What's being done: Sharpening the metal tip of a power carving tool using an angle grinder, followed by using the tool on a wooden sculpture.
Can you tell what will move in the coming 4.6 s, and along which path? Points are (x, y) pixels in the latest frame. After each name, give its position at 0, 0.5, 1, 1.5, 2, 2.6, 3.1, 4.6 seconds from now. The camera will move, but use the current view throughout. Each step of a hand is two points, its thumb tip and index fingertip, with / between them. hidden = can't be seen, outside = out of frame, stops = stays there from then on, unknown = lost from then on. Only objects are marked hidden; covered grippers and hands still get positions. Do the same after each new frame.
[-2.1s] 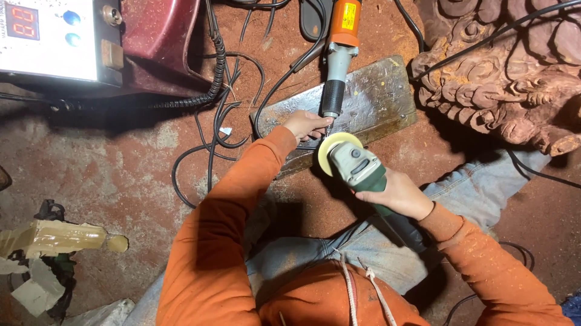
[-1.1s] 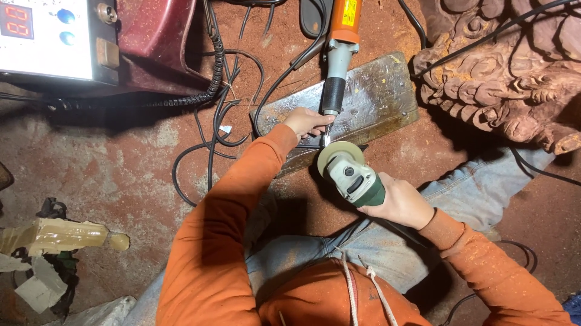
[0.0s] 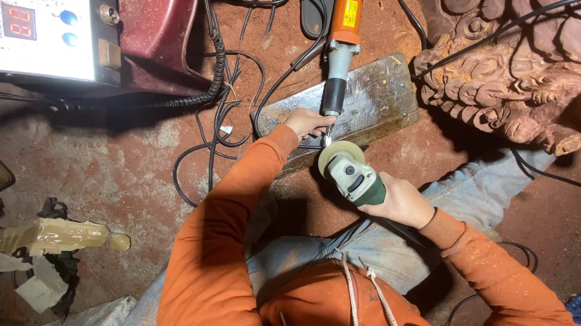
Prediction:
right hand: (357, 210)/(374, 186) (364, 186)/(382, 171) (356, 207)/(373, 186) (359, 188)/(378, 175) (351, 201)/(366, 182) (353, 199)/(369, 184) (358, 178)/(374, 170) (359, 195)/(378, 178)

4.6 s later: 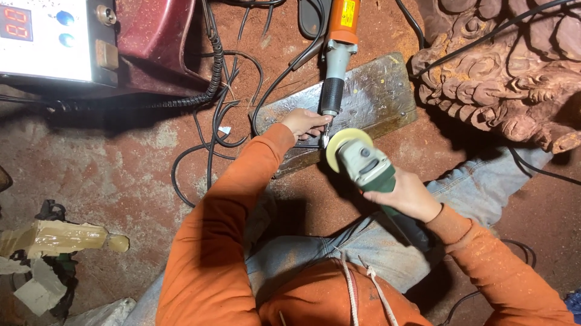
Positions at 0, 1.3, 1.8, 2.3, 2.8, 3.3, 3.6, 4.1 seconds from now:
right hand: (357, 193)/(376, 176) (355, 207)/(372, 186) (366, 181)/(385, 167) (359, 208)/(375, 185) (362, 191)/(381, 169) (356, 195)/(373, 174) (361, 196)/(378, 176) (359, 184)/(378, 166)

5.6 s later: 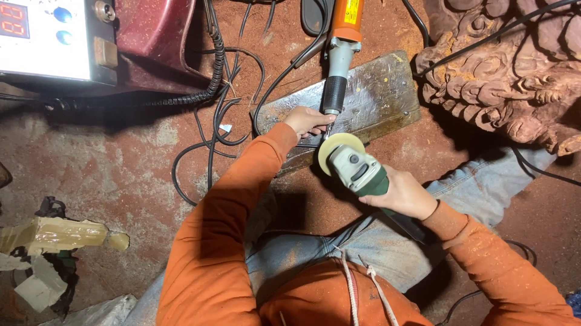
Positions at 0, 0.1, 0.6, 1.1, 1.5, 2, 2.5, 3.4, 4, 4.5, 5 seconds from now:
right hand: (355, 199)/(372, 179) (358, 190)/(376, 174) (351, 201)/(368, 179) (367, 181)/(383, 167) (356, 212)/(371, 190) (355, 193)/(371, 175) (355, 201)/(370, 180) (356, 192)/(370, 173) (355, 205)/(370, 181) (368, 186)/(386, 167) (358, 207)/(374, 185)

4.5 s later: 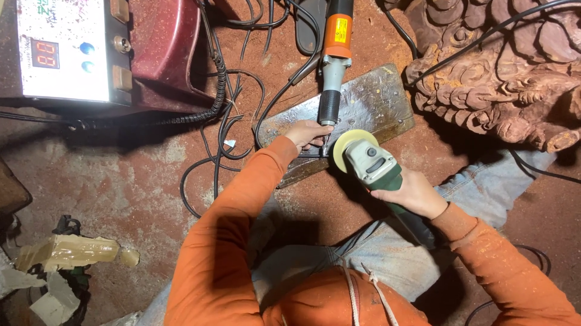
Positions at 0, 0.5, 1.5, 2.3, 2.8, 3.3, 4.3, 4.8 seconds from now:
right hand: (367, 192)/(385, 173) (359, 213)/(374, 192) (354, 201)/(369, 180) (359, 216)/(372, 191) (359, 201)/(374, 180) (356, 213)/(371, 187) (352, 201)/(367, 181) (362, 205)/(379, 184)

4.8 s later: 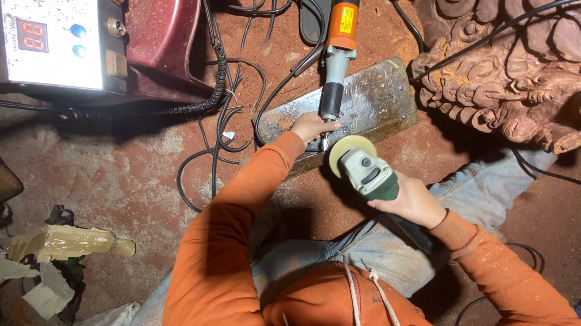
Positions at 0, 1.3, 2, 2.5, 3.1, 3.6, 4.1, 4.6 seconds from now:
right hand: (363, 201)/(380, 180) (363, 192)/(381, 173) (359, 210)/(376, 187) (359, 196)/(378, 180) (355, 194)/(375, 175) (359, 208)/(376, 188) (364, 184)/(385, 171) (358, 186)/(377, 171)

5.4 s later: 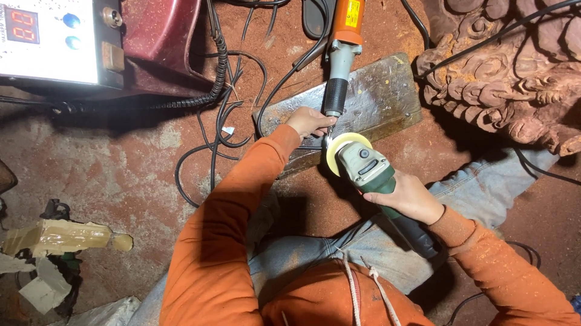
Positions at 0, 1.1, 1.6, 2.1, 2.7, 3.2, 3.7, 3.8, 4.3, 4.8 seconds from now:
right hand: (357, 194)/(377, 183) (356, 204)/(374, 182) (362, 197)/(383, 178) (359, 215)/(374, 194) (359, 202)/(375, 182) (360, 193)/(378, 177) (359, 187)/(376, 174) (361, 180)/(378, 171) (363, 190)/(382, 176) (361, 185)/(379, 172)

